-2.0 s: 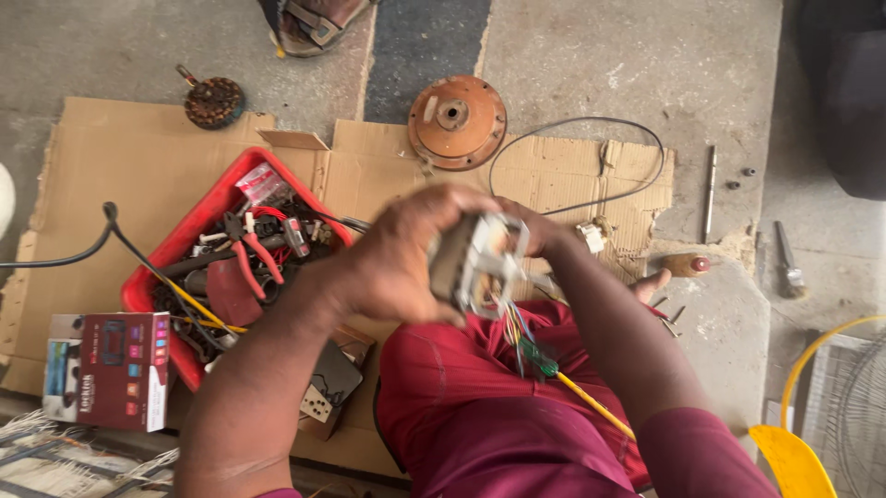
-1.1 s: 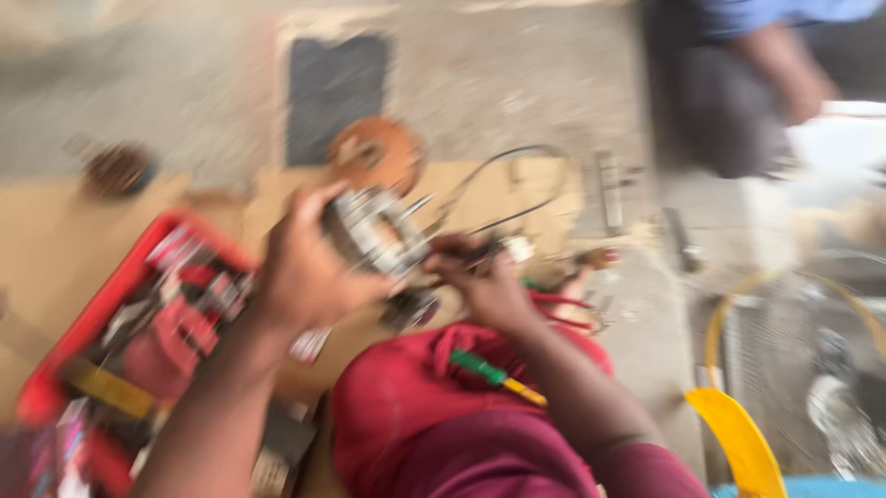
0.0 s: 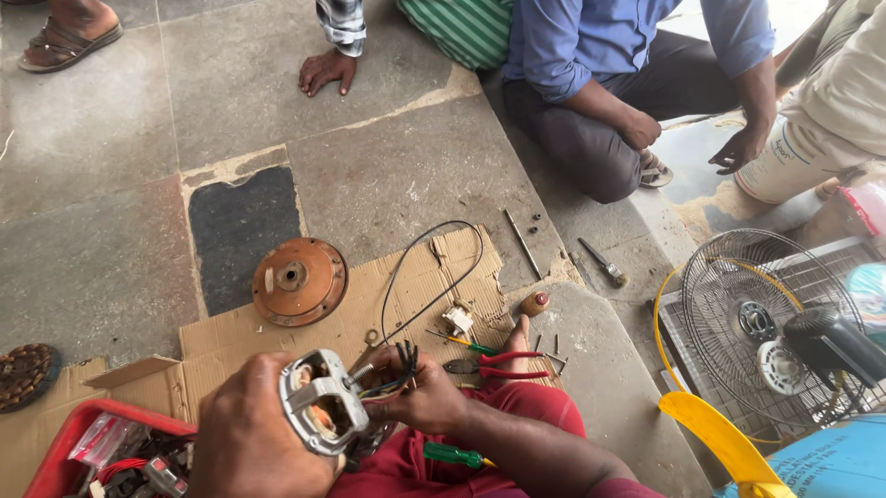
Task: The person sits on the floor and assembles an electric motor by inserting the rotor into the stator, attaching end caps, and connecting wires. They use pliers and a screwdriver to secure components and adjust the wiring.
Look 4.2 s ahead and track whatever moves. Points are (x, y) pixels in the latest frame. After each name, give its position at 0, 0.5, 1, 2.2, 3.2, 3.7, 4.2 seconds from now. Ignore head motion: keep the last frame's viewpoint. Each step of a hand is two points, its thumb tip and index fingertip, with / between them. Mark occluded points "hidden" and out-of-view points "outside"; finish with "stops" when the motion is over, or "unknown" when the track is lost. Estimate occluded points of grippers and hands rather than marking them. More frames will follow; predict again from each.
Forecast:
electric fan motor body with shaft and wires: (307, 404) (328, 393) (346, 387) (311, 365) (327, 364) stops
silver metal motor end cap: (327, 401) (356, 386) (371, 382) (417, 360) (386, 397) stops
left hand: (331, 418)/(288, 355) (347, 420)/(316, 311) (353, 419)/(320, 302) (322, 392)/(302, 301) (334, 383)/(313, 300) (335, 379)/(313, 300) (339, 386)/(316, 302)
right hand: (367, 411)/(365, 376) (418, 390)/(372, 294) (389, 438)/(331, 329) (438, 382)/(405, 317) (372, 354)/(358, 345) (371, 361)/(359, 346) (382, 357)/(371, 342)

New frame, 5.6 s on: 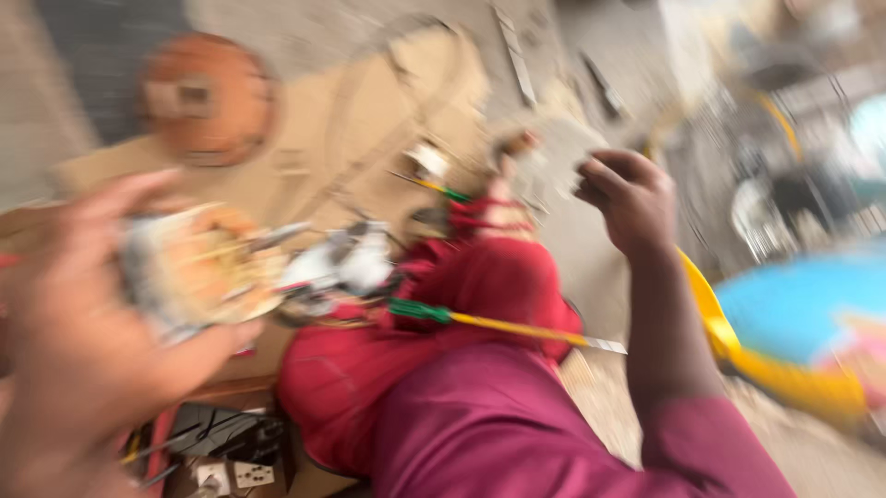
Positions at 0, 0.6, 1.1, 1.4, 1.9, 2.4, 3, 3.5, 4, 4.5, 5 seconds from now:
electric fan motor body with shaft and wires: (198, 271) (163, 298) (218, 266) (220, 270) (252, 270) (207, 217) (239, 229) (249, 240) (252, 238) (257, 246) (256, 250)
silver metal motor end cap: (339, 266) (339, 266) (339, 266) (339, 266) (339, 266) (358, 217) (356, 205) (361, 203) (338, 182) (328, 197) (308, 225)
left hand: (244, 324)/(186, 214) (210, 362)/(187, 288) (246, 283)/(172, 179) (228, 289)/(170, 192) (282, 293)/(218, 188) (257, 250)/(186, 157) (250, 255)/(189, 165) (251, 262)/(195, 168) (260, 263)/(198, 170) (261, 270)/(196, 169) (264, 270)/(200, 169)
right hand: (595, 163)/(592, 155) (562, 213)/(562, 212) (568, 138)/(568, 131) (364, 216)/(356, 197) (316, 259)/(302, 246) (413, 188)/(373, 197) (418, 201)/(358, 163) (389, 204)/(354, 137) (369, 182)/(338, 120) (367, 207)/(326, 128) (371, 266)/(301, 155)

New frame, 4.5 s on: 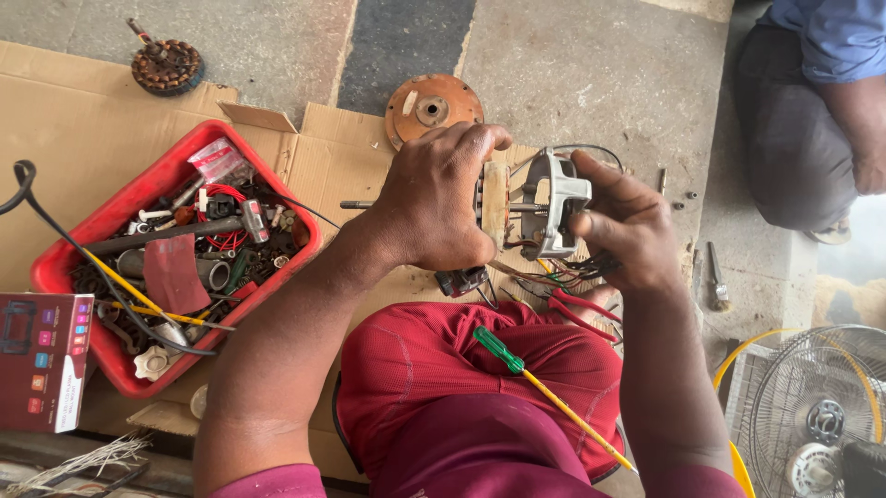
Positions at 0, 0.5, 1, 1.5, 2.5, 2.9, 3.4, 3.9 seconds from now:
electric fan motor body with shaft and wires: (493, 206) (492, 208) (494, 204) (490, 186) (479, 192) (499, 181) (495, 178) (480, 193)
silver metal motor end cap: (551, 205) (533, 213) (529, 210) (525, 195) (521, 199) (532, 187) (539, 198) (500, 219)
left hand: (479, 224)/(502, 136) (483, 225)/(506, 137) (485, 229)/(509, 140) (485, 220)/(505, 120) (482, 242)/(478, 150) (497, 229)/(488, 132) (487, 221)/(480, 114) (514, 292)/(495, 133)
right hand: (579, 226)/(579, 161) (557, 268)/(561, 167) (548, 273)/(547, 161) (541, 251)/(545, 153) (524, 251)/(545, 159) (535, 247)/(562, 159) (536, 255)/(565, 163) (506, 280)/(536, 178)

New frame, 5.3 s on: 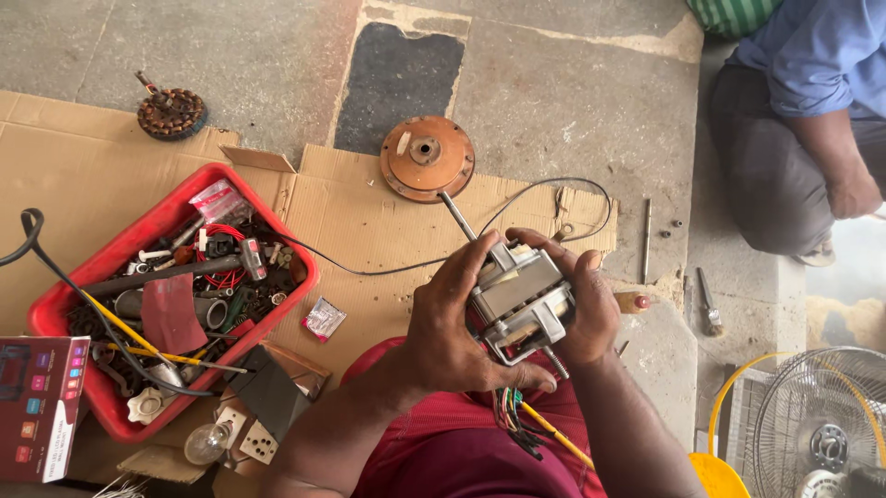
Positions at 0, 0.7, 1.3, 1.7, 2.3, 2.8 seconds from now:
electric fan motor body with shaft and wires: (518, 290) (526, 285) (510, 270) (480, 237) (441, 187) (434, 174)
silver metal motor end cap: (534, 325) (538, 320) (529, 298) (500, 251) (458, 237) (446, 220)
red-handled combination pliers: (578, 344) (578, 344) (578, 344) (578, 344) (526, 325) (544, 293)
left hand: (547, 389)/(493, 234) (546, 354)/(495, 226) (540, 355)/(485, 205) (537, 290)/(477, 195) (485, 216)/(437, 160) (476, 191)/(435, 161)
right hand: (603, 254)/(522, 239) (601, 268)/(532, 235) (593, 227)/(521, 216) (611, 323)/(603, 315) (541, 339)/(547, 324) (537, 327)/(533, 280)

